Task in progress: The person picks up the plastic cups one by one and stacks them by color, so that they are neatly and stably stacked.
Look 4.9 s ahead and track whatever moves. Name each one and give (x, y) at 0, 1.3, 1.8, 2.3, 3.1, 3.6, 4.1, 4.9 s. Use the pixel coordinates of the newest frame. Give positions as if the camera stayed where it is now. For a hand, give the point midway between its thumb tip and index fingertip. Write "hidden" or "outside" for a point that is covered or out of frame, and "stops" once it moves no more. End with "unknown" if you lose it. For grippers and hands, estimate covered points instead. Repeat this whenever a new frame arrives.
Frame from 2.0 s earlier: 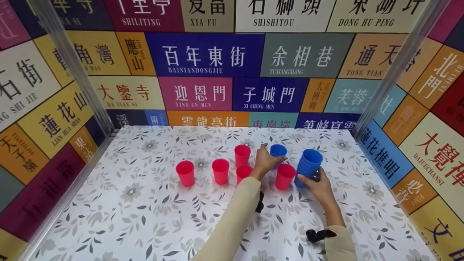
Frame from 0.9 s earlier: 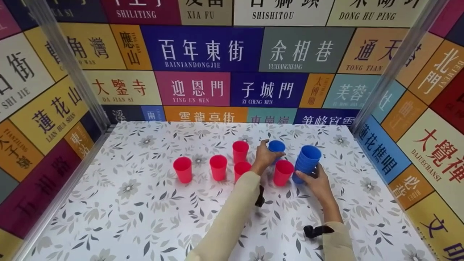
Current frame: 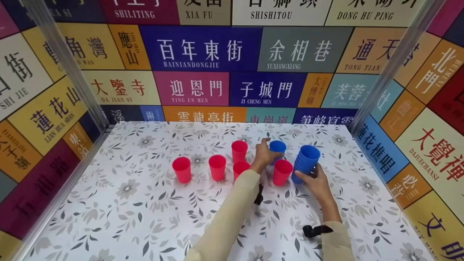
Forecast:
blue plastic cup: (277, 150) (278, 144) (283, 136) (297, 130) (315, 138) (311, 152) stops
left hand: (281, 143) (282, 136) (287, 126) (301, 120) (320, 128) (313, 135) (278, 128) (218, 131)

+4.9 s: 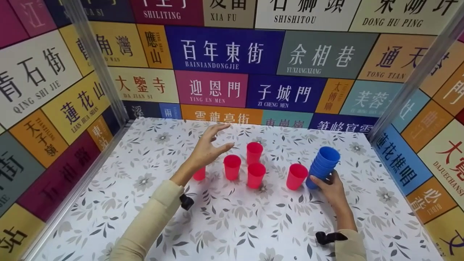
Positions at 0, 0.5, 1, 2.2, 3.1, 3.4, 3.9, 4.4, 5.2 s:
left hand: (236, 131) (207, 144) (200, 153) (201, 157) stops
right hand: (325, 167) (324, 168) (324, 168) (325, 168) (326, 168) (331, 168) (338, 174) (319, 176) (306, 174)

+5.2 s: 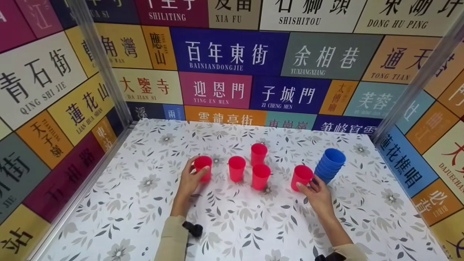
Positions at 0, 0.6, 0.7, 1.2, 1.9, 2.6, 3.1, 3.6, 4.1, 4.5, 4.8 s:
red plastic cup: (302, 178) (302, 178) (302, 178) (299, 176) (293, 165) (280, 156) (261, 156) (247, 156) (230, 156) (224, 154) (220, 152)
right hand: (311, 176) (307, 173) (307, 173) (303, 172) (296, 160) (285, 148) (265, 148) (250, 148) (233, 148) (227, 146) (223, 144)

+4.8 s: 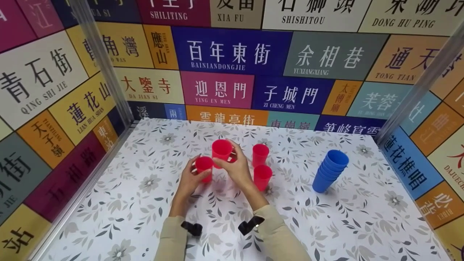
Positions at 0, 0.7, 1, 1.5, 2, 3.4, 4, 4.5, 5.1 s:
red plastic cup: (221, 153) (208, 150) (207, 155) (205, 165) stops
right hand: (225, 144) (212, 143) (210, 147) (217, 148) (243, 149) (271, 163) (265, 167) (265, 167) (264, 161)

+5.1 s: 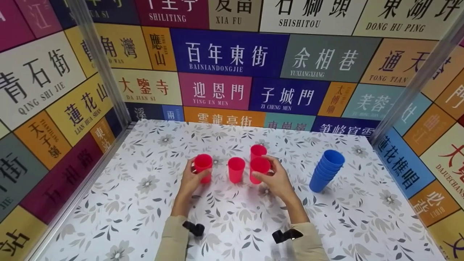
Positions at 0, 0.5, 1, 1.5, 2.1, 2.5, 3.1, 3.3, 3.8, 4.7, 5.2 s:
red plastic cup: (259, 170) (255, 163) (244, 158) (229, 151) (209, 149) (205, 152) (203, 163) stops
right hand: (262, 161) (259, 155) (247, 150) (231, 142) (212, 140) (206, 141) (209, 145) (214, 145) (230, 146) (241, 158) (240, 160)

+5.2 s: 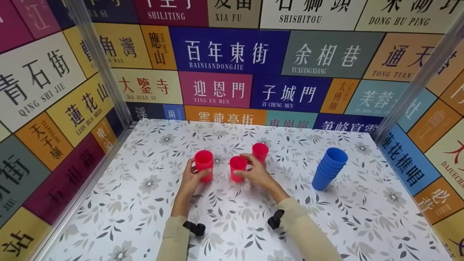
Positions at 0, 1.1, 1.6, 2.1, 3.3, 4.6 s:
red plastic cup: (238, 168) (229, 154) (221, 147) (212, 145) (204, 158) (204, 158)
right hand: (242, 159) (232, 145) (224, 139) (214, 136) (211, 142) (256, 135)

